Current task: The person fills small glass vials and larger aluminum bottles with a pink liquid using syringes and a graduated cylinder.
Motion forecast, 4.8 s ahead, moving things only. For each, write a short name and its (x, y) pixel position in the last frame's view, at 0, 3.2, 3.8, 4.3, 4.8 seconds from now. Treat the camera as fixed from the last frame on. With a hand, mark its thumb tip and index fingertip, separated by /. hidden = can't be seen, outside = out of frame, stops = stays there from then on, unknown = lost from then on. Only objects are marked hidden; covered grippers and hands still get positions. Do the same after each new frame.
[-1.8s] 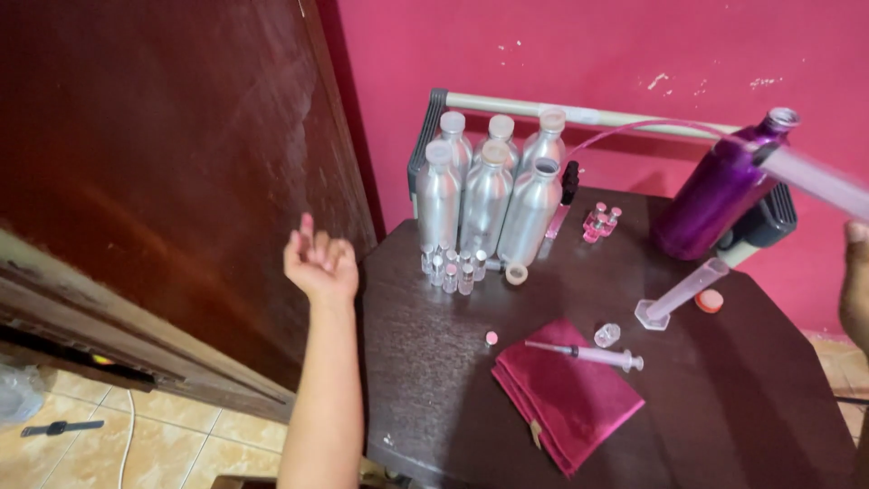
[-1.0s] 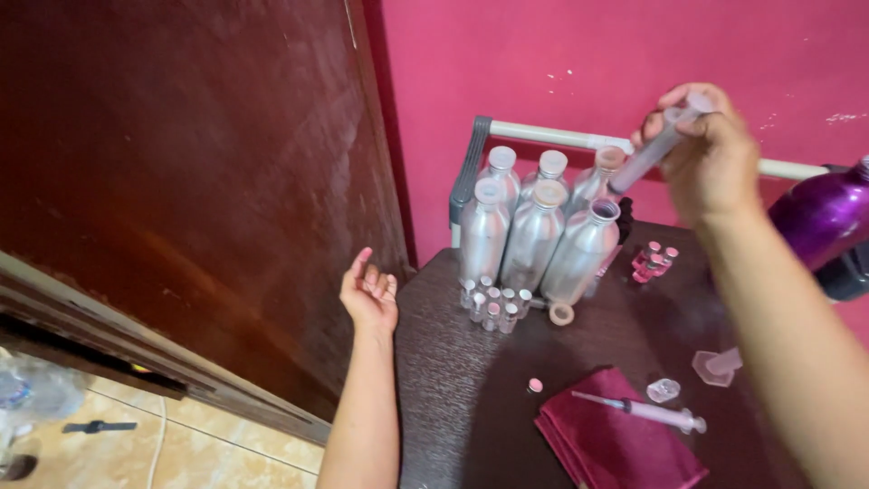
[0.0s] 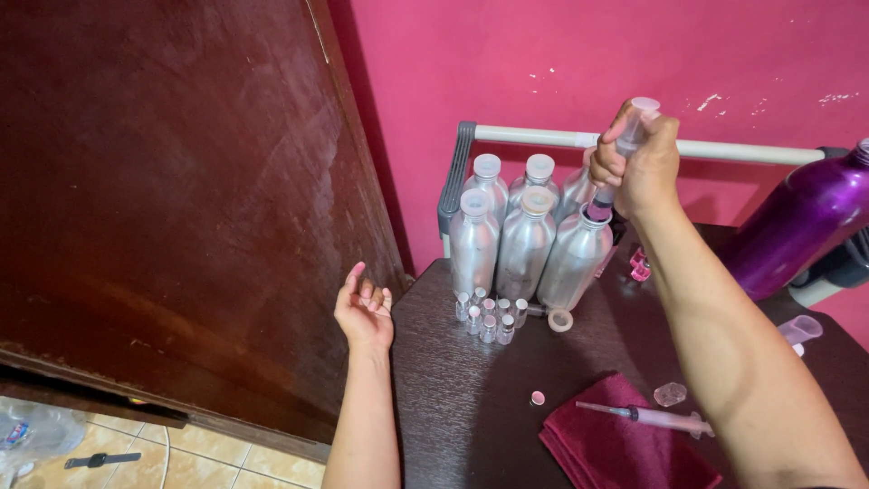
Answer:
large plastic syringe with tube: (623, 152) outside outside outside (797, 475)
left hand: (353, 279)/(359, 265) (384, 301)/(383, 298) (383, 301)/(381, 298) (373, 298)/(368, 292) (581, 382)/(591, 367)
right hand: (646, 111)/(612, 132) outside unknown

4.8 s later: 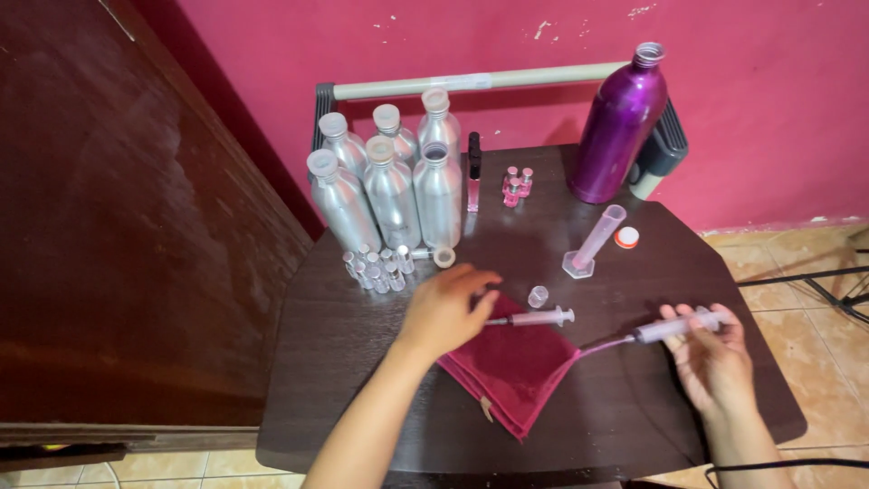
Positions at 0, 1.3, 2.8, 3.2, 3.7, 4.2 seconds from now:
large plastic syringe with tube: (676, 326) (631, 338) (536, 350) stops
plastic graduated cylinder: (596, 239) (596, 239) (553, 292) (541, 303) (544, 296) (544, 296)
small clear glass vial: (538, 296) (470, 283) (479, 350) (485, 353) stops
left hand: (489, 294)/(497, 278) (476, 289)/(485, 273) (483, 371)/(488, 344) (484, 375)/(495, 343) stops
right hand: (692, 324)/(715, 307) (661, 336)/(658, 318) (564, 295)/(559, 281) (551, 309)/(541, 295) (556, 300)/(540, 294) (558, 294)/(541, 295)

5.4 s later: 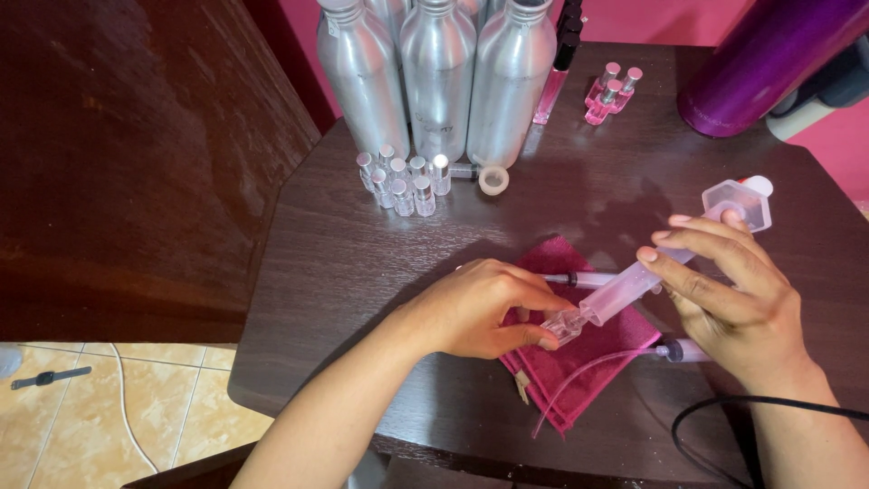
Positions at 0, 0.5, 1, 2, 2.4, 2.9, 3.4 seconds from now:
plastic graduated cylinder: (657, 265) (656, 266) (664, 260) outside outside outside (770, 142)
left hand: (553, 343)/(576, 313) (554, 342)/(578, 313) (559, 334)/(577, 303) (542, 339)/(563, 320) (552, 341)/(568, 318) (551, 343)/(569, 319) (560, 342)/(569, 330)
right hand: (669, 262)/(646, 261) (667, 262)/(645, 262) (655, 277)/(664, 250) (670, 5)/outside outside outside (757, 162)/(777, 120)

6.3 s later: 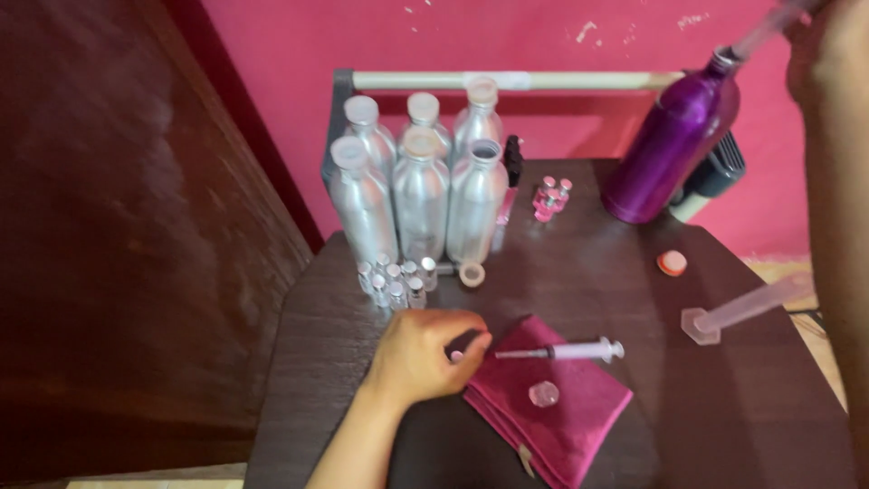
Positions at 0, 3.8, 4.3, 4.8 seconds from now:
large plastic syringe with tube: (771, 26) hidden hidden (752, 311)
left hand: (485, 337)/(484, 333) (484, 354)/(490, 345) (492, 365)/(495, 353) (474, 341)/(476, 336)

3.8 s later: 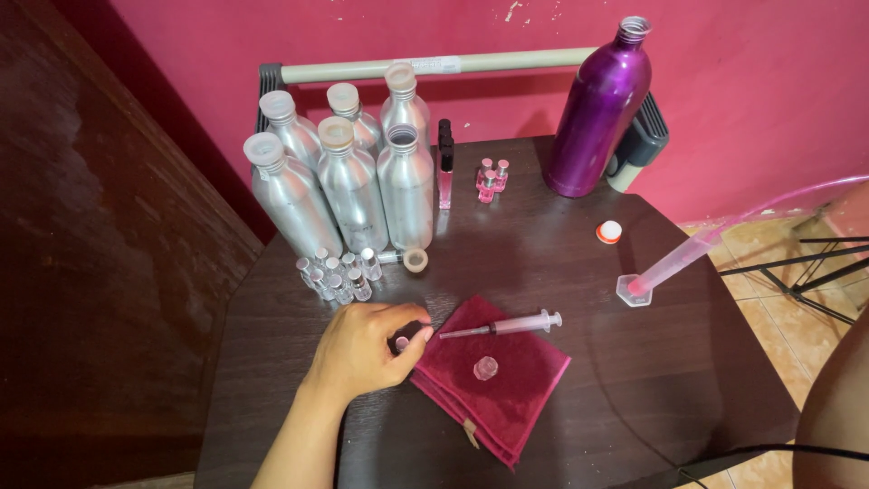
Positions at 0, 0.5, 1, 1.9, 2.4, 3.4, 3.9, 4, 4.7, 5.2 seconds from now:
large plastic syringe with tube: hidden hidden (673, 265) (615, 313) (602, 335) (584, 306) stops
plastic graduated cylinder: (671, 265) (671, 265) (671, 265) (671, 265) (671, 265) (650, 210) (634, 222) (629, 224) (561, 265) (562, 266)
small clear glass vial: (485, 368) (485, 368) (485, 368) (485, 368) (485, 368) (524, 368) (525, 349) (523, 336) (498, 304) (499, 309)
left hand: (426, 334)/(432, 325) (435, 344)/(439, 333) (417, 323)/(421, 317) (449, 344)/(459, 330) (450, 347)/(460, 336) (516, 380)/(513, 356) (530, 361)/(528, 339) (527, 346)/(526, 327) (496, 313)/(501, 298) (493, 315)/(502, 299)

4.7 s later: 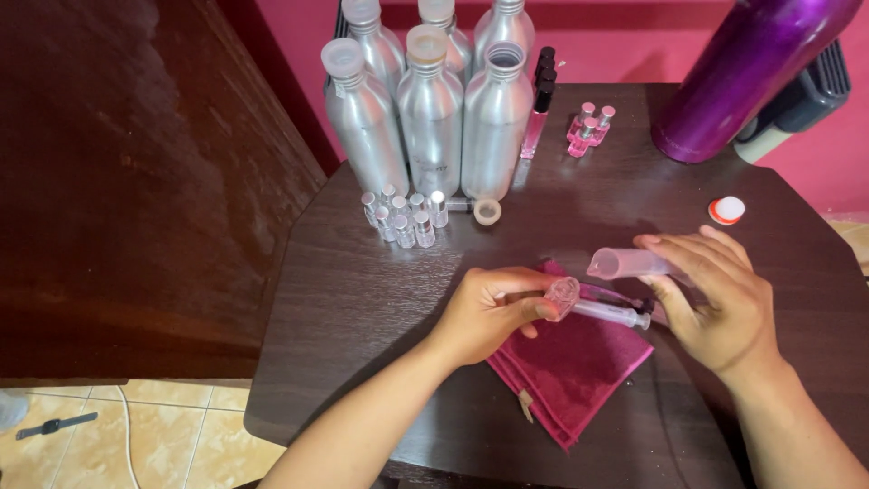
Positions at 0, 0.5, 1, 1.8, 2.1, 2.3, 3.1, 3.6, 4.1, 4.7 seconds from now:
plastic graduated cylinder: (646, 262) (648, 264) (658, 263) (667, 260) (665, 261) (666, 262) (674, 259) stops
small clear glass vial: (561, 296) (561, 301) (562, 308) stops
left hand: (557, 307)/(565, 289) (553, 308)/(566, 290) (557, 313)/(567, 296) (557, 316)/(568, 300) (558, 320)/(569, 302) stops
right hand: (645, 277)/(650, 248) (658, 270)/(650, 247) (663, 261)/(651, 248) (676, 256)/(660, 249) (672, 260)/(658, 249) (673, 260)/(658, 250) (687, 257)/(661, 253) (694, 255)/(661, 254) (696, 255)/(661, 254) (702, 256)/(663, 255)

